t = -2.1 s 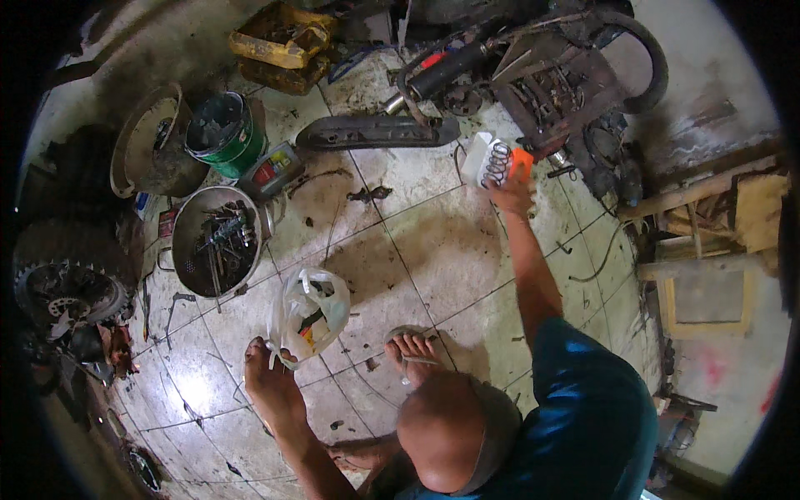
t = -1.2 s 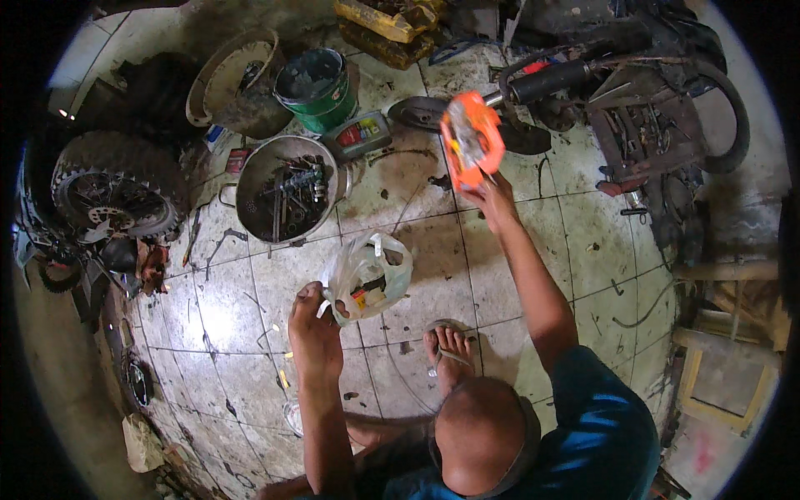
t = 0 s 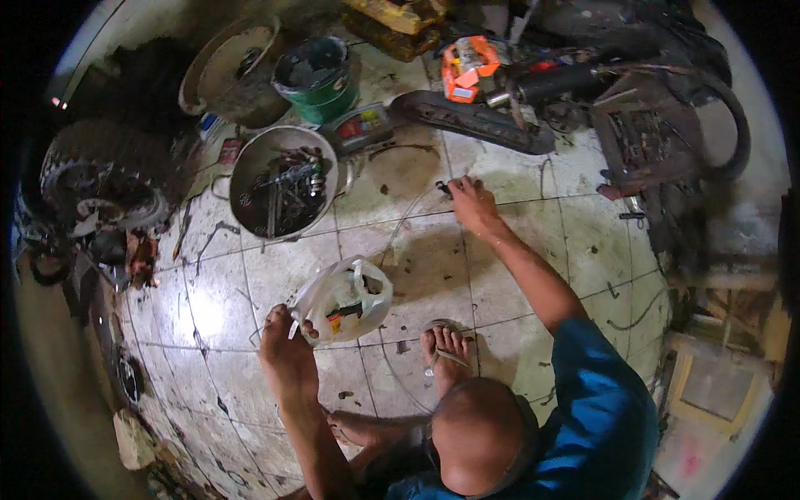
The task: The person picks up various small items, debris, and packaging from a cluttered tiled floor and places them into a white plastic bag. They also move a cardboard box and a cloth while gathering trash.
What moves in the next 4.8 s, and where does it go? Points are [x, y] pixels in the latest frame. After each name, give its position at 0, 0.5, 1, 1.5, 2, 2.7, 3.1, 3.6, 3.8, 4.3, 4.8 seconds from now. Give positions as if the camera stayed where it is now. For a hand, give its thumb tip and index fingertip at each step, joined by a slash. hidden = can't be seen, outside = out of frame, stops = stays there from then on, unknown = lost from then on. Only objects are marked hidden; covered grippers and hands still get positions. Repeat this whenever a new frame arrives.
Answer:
white plastic bag with trash: [345, 300] [344, 301] [337, 307] [338, 307] [352, 304] [342, 300] [342, 291] [351, 303] [349, 295] [362, 291] [352, 310]
small black metal part: [446, 187] [452, 204] [400, 192] hidden hidden hidden hidden hidden hidden hidden hidden
small bent metal hook: [612, 290] [612, 290] [612, 290] [612, 290] [612, 290] [612, 290] [594, 277] hidden hidden hidden hidden
left hand: [270, 320]/[279, 311] [277, 322]/[285, 310] [284, 323]/[290, 316] [274, 329]/[284, 317] [270, 318]/[281, 309] [248, 317]/[260, 304] [253, 309]/[265, 295] [280, 302]/[288, 294] [269, 315]/[280, 306] [281, 300]/[291, 292] [280, 312]/[288, 301]
right hand: [456, 204]/[451, 184] [464, 222]/[459, 204] [405, 183]/[401, 169] [413, 170]/[417, 155] [359, 207]/[359, 179] [572, 288]/[578, 281] [588, 284]/[592, 281] [319, 195]/[331, 179] [460, 224]/[467, 212] [555, 243]/[560, 235] [314, 240]/[326, 197]

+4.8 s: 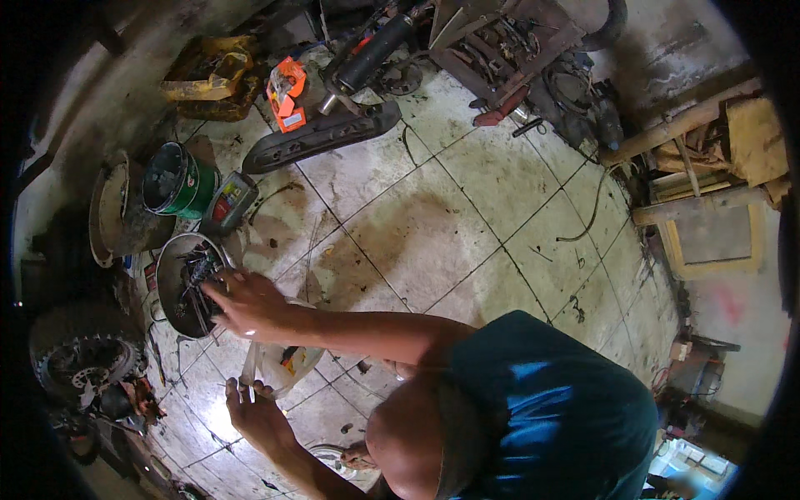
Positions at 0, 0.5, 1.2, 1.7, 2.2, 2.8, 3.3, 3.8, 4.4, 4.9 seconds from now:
white plastic bag with trash: [285, 360] [296, 343] [305, 333] [277, 327] [281, 359] [283, 367] [265, 439] hidden hidden hidden
left hand: [229, 388]/[234, 376] [219, 378]/[226, 366] [220, 364]/[225, 350] [219, 372]/[220, 360] [241, 414]/[234, 401] [312, 402]/[298, 393] [271, 465]/[278, 447] unknown
right hand: [226, 320]/[214, 283] [342, 311]/[333, 292] [346, 300]/[342, 281] [360, 310]/[364, 283] [276, 348]/[278, 332] [308, 332]/[315, 323] [250, 397]/[250, 380] unknown

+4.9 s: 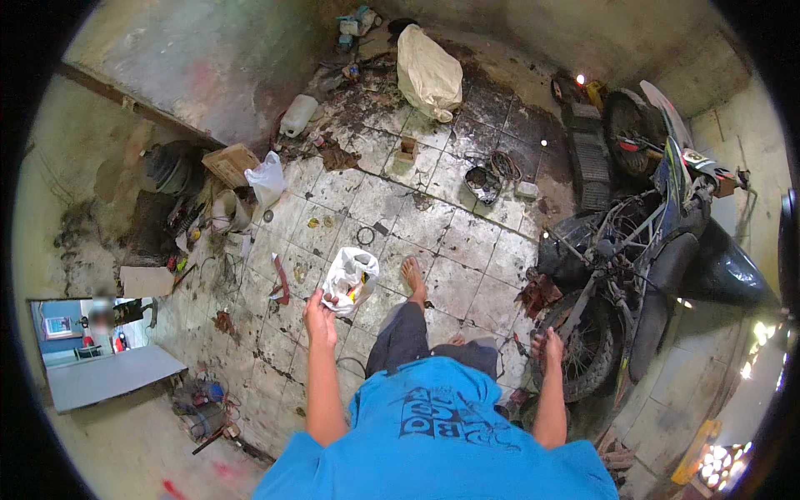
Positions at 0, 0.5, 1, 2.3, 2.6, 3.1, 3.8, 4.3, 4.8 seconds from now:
white plastic bag with trash: [349, 278] [328, 232] [337, 149] [347, 73] [372, 65] [387, 61] [394, 55] [418, 24] [421, 72]
cream woven sack: [429, 72] [429, 72] [429, 72] [428, 78] [421, 66] [430, 82] [432, 82] [444, 87] [441, 73]
left hand: [321, 288]/[324, 288] [304, 233]/[309, 237] [305, 155]/[310, 162] [337, 73]/[340, 77] [382, 59]/[381, 72] [405, 59]/[402, 69] [380, 48]/[382, 55] [416, 30]/[418, 32] [426, 79]/[428, 80]
right hand: [549, 329]/[541, 331] [488, 292]/[489, 305] [483, 158]/[484, 169] [410, 50]/[409, 50] [396, 55]/[392, 56] [431, 62]/[447, 72] [448, 64]/[447, 68] [444, 64]/[444, 74] [448, 54]/[443, 62]

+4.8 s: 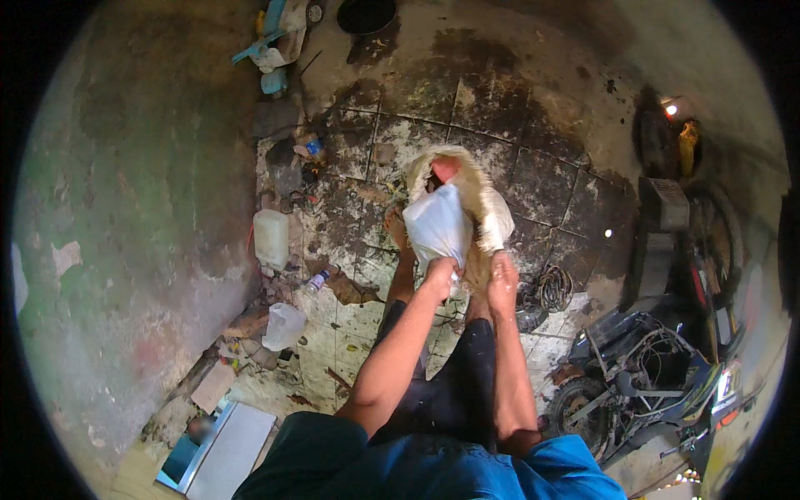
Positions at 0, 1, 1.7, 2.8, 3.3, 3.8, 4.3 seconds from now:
cream woven sack: [472, 200] [397, 265] [455, 8] [428, 32] [420, 29] [411, 27] [403, 24]
left hand: [452, 257]/[456, 255] [478, 248]/[470, 233] [365, 342]/[374, 342] [540, 321]/[545, 314] [494, 269]/[492, 277] [458, 268]/[455, 275] [450, 292]/[456, 303]
right hand: [497, 255]/[487, 261] [528, 294]/[517, 315] outside [445, 95]/[450, 88] [401, 107]/[390, 103] [382, 98]/[370, 97] [395, 122]/[383, 121]

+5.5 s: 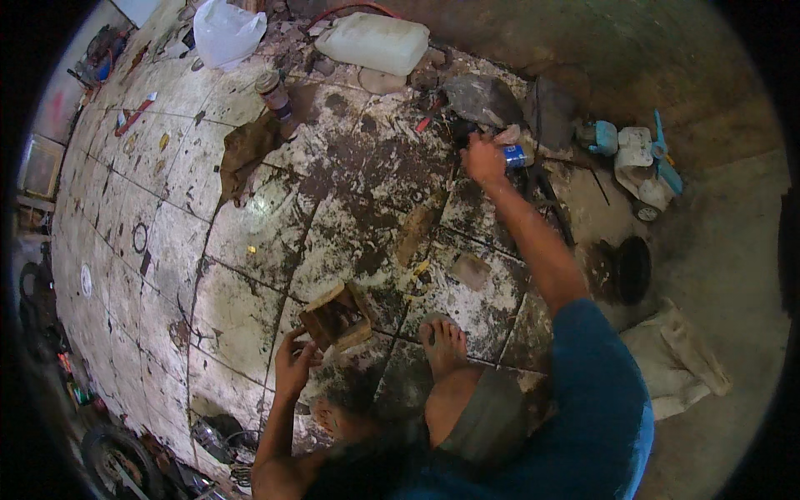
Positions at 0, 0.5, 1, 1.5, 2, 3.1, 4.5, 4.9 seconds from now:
dark gray dirty cover: [482, 100] [539, 85] [524, 36] [443, 84] stops
blue and white spray can: [275, 100] [275, 100] [275, 100] [275, 100] [275, 100] [263, 138] [511, 83] [511, 83]
dirty brown cloth: [248, 151] [248, 151] [248, 151] [248, 151] [248, 151] [248, 151] [248, 151] [247, 169]
left hand: [311, 345]/[303, 330] [293, 365]/[288, 357] [290, 364]/[286, 357] [296, 371]/[291, 363] [301, 374]/[298, 366] [301, 407]/[300, 401] [275, 434]/[270, 429] [279, 427]/[271, 420]
right hand: [462, 153]/[473, 141] [500, 88]/[509, 81] [562, 49]/[575, 56] [439, 105]/[444, 95] [286, 155]/[284, 138] [266, 159]/[244, 140] [416, 96]/[434, 79] [276, 159]/[282, 140]

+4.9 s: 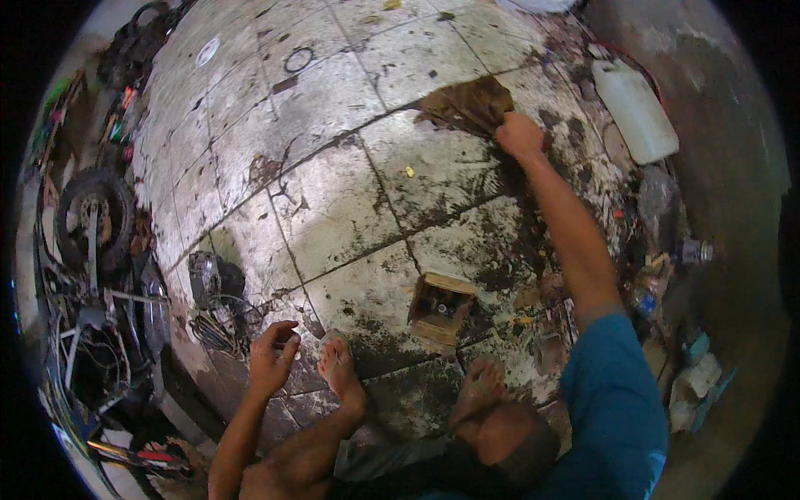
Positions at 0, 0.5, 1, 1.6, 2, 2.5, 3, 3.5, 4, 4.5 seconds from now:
small open cardboard box: [441, 307] [441, 307] [439, 299] [430, 300] [418, 300] stops
dirty brown cloth: [468, 106] [619, 193] [625, 290] [620, 340] [584, 371] [639, 463] hidden hidden hidden hidden
left hand: [296, 342]/[293, 329] [318, 344]/[313, 326] [415, 303]/[405, 286] [437, 308]/[423, 275] [519, 342]/[536, 317] [532, 338]/[542, 314] [455, 230]/[457, 219] [435, 223]/[438, 213] [414, 224]/[416, 213] [367, 257]/[367, 245]
right hand: [496, 124]/[511, 112] [688, 196]/[697, 185] [697, 294]/[704, 275] [667, 365]/[671, 344] [570, 354]/[581, 330] [631, 459]/[646, 448] outside outside outside [499, 368]/[513, 358]

